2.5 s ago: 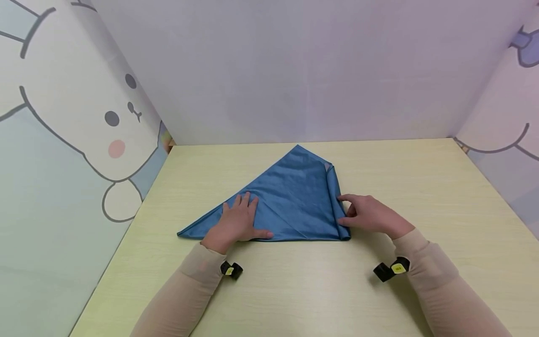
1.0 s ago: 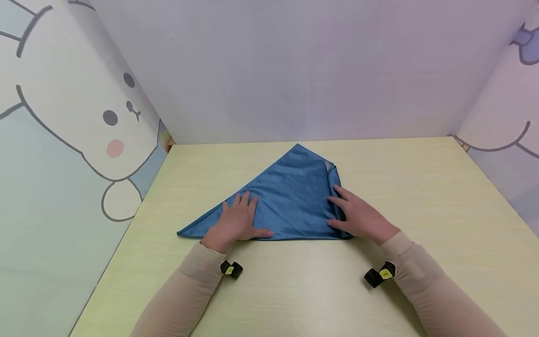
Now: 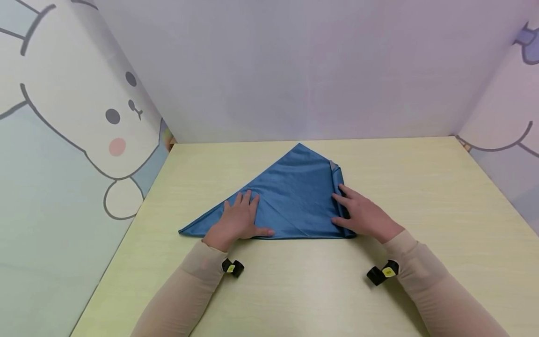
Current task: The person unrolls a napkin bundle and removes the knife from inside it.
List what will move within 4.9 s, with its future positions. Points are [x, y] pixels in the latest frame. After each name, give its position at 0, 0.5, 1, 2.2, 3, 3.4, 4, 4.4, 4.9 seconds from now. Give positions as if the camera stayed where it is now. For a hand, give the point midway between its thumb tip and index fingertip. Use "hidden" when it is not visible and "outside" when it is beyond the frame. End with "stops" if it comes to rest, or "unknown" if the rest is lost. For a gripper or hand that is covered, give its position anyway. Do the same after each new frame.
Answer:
silver table knife: [334, 166] [333, 165] [333, 165] [340, 165] [343, 168] stops
right hand: [335, 209] [337, 209] [338, 209] [349, 207] [355, 207] [358, 208] [347, 211] [348, 210] [352, 208]

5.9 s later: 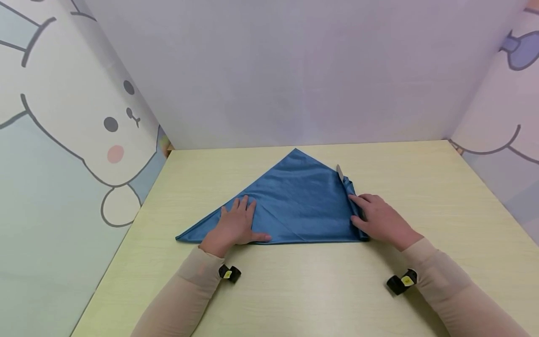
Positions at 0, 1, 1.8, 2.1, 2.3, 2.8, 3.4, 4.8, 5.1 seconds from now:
silver table knife: [340, 174] [343, 175] [349, 177] [349, 177] [349, 178] [349, 178] [350, 177] stops
right hand: [356, 208] [359, 208] [366, 209] [369, 211] [370, 211] [361, 214] [357, 216] [366, 211] [368, 210]

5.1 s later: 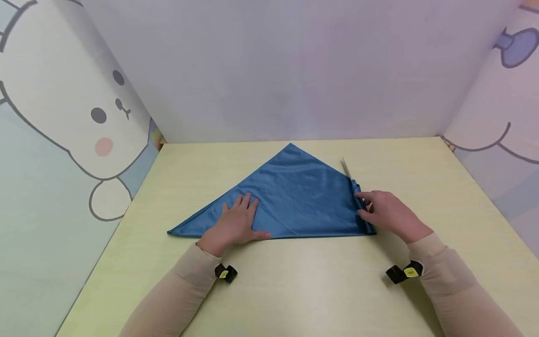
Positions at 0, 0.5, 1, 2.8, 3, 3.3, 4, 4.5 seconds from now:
silver table knife: [348, 171] [349, 172] [355, 175] [354, 178] [354, 178] [354, 178] [354, 180] [358, 181]
right hand: [360, 206] [365, 205] [372, 204] [369, 205] [370, 205] [370, 207] [373, 205] [375, 205]

